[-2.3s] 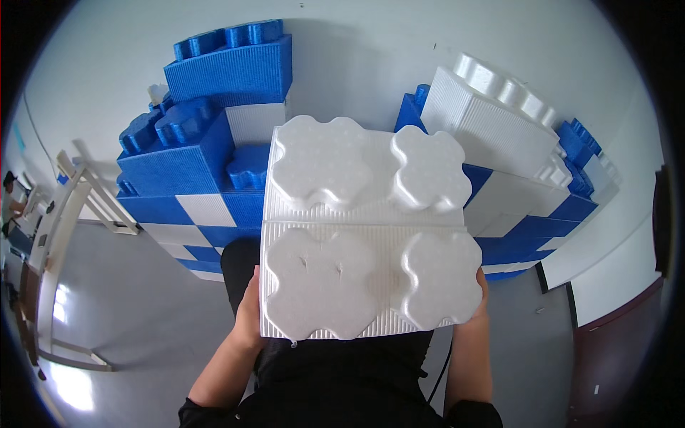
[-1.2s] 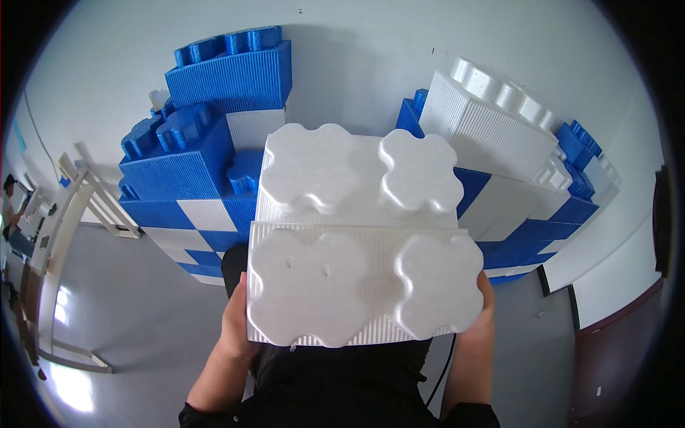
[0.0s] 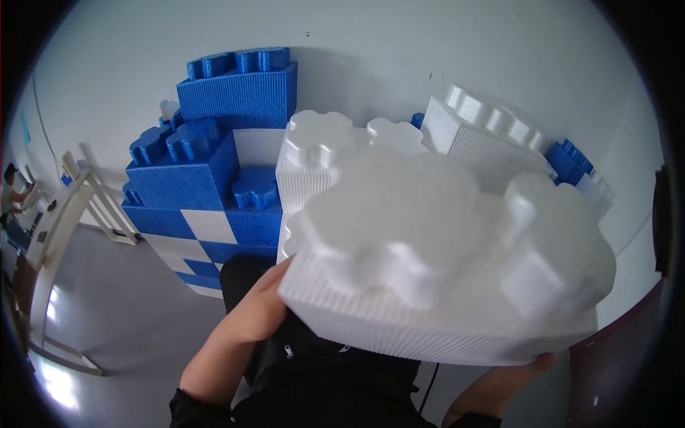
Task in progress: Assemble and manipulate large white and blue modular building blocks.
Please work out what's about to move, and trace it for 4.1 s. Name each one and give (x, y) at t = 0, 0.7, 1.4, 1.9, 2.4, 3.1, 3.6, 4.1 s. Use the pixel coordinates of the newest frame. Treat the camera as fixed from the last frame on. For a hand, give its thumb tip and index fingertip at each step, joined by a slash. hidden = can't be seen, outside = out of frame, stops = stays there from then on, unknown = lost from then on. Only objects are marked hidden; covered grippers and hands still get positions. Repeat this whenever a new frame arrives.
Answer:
white foam building block with nicked stud: (444, 262) (540, 90) (527, 90) stops
white foam building block with two studs: (348, 144) (348, 144) (354, 183) (358, 196) (360, 201) (362, 213) (358, 206) (361, 206)
wide white foam block base: (286, 238) (346, 265) (343, 273) (343, 285) (344, 286) (344, 292) stops
left hand: (306, 270)/(320, 252) (321, 266)/(319, 253) (308, 279)/(274, 221) (307, 302)/(275, 238) (264, 248)/(272, 235) (264, 207)/(288, 198) (258, 196)/(273, 192) (268, 203)/(282, 196)
right hand: (562, 323)/(558, 290) (574, 121)/(601, 145) (416, 255)/(442, 234) (389, 290)/(403, 256) (396, 286)/(406, 255) (449, 225)/(431, 216) (445, 223)/(431, 214) (442, 213)/(426, 205)

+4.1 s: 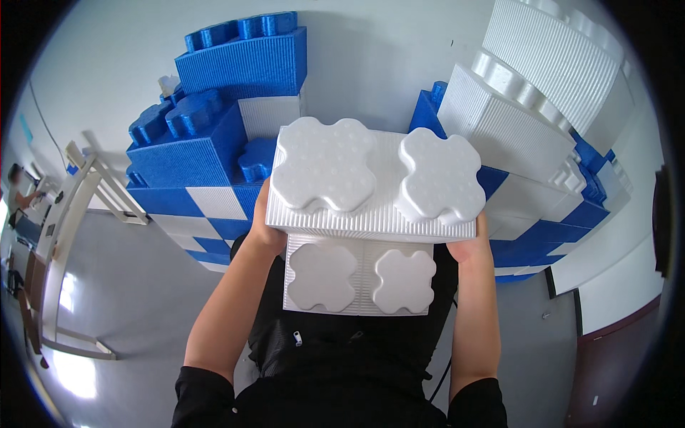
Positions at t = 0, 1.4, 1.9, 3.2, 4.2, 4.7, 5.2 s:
white foam building block with two studs: (379, 181) (375, 179) (372, 174) (380, 250) (378, 277) (379, 279) (375, 274)
left hand: (277, 178)/(292, 168) (271, 182)/(284, 169) (273, 187)/(282, 168) (260, 247)/(273, 211) (273, 215)/(295, 208) (268, 215)/(288, 208) (275, 220)/(295, 216)
right hand: (465, 191)/(448, 181) (481, 185)/(458, 175) (488, 179)/(462, 168) (492, 254)/(468, 237) (478, 228)/(459, 213) (476, 236)/(463, 219) (471, 233)/(455, 221)

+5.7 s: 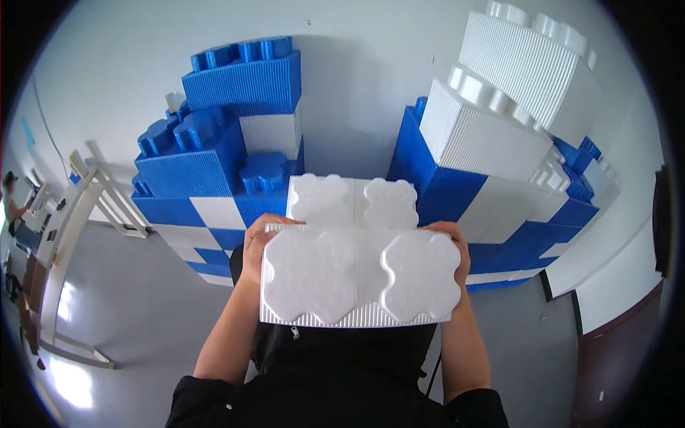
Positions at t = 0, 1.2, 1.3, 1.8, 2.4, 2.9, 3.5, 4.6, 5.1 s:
white foam building block with nicked stud: (531, 73) (395, 113) (358, 150) (375, 170) (361, 172) (363, 170) (363, 170) (373, 174) (364, 171)
left hand: (272, 236)/(288, 227) (274, 239)/(291, 226) (276, 237)/(293, 226) (249, 209)/(249, 174) (267, 198)/(271, 162) (276, 198)/(277, 159) (281, 198)/(284, 156) (364, 156)/(329, 124) (347, 153)/(311, 125)
right hand: (445, 241)/(432, 230) (520, 170)/(502, 147) (466, 183)/(449, 173) (461, 183)/(444, 178) (456, 204)/(431, 186) (449, 205)/(432, 188) (444, 207)/(429, 179) (409, 138)/(421, 138) (393, 133)/(412, 137)

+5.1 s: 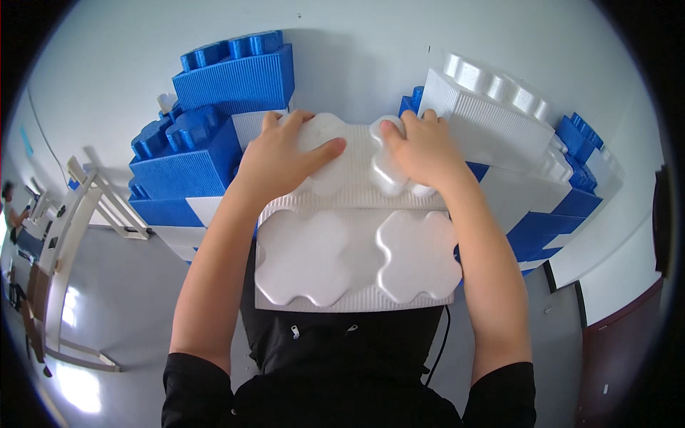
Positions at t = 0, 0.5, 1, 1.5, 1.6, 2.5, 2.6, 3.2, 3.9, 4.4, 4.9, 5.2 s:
white foam building block with nicked stud: (360, 166) (357, 169) (362, 177) (361, 184) stops
left hand: (340, 148)/(303, 121) (337, 148)/(303, 124) (346, 156)/(328, 116) (338, 166)/(330, 131) stops
right hand: (388, 125)/(408, 130) (386, 131)/(408, 133) (386, 139)/(407, 117) (386, 156)/(402, 137) (389, 162)/(404, 141) stops

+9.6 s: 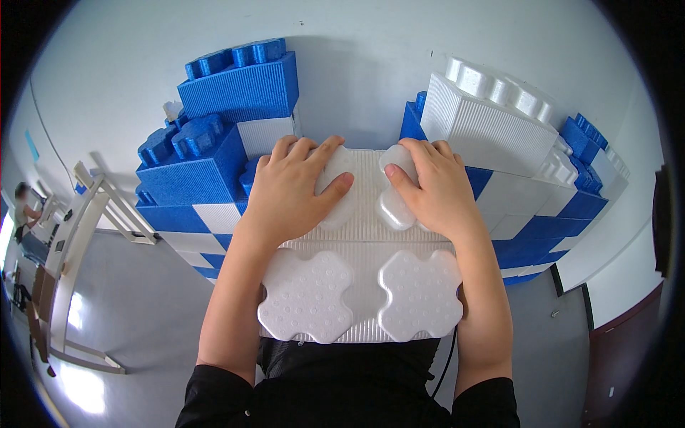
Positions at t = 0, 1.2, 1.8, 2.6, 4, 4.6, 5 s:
white foam building block with two studs: (363, 293) (363, 293) (364, 284) (374, 283) (375, 292) stops
right hand: (391, 168)/(407, 148) (393, 168)/(408, 146) (464, 231)/(453, 211) (466, 254)/(444, 243) (470, 258)/(449, 249) (475, 259)/(454, 246) (478, 257)/(458, 245)

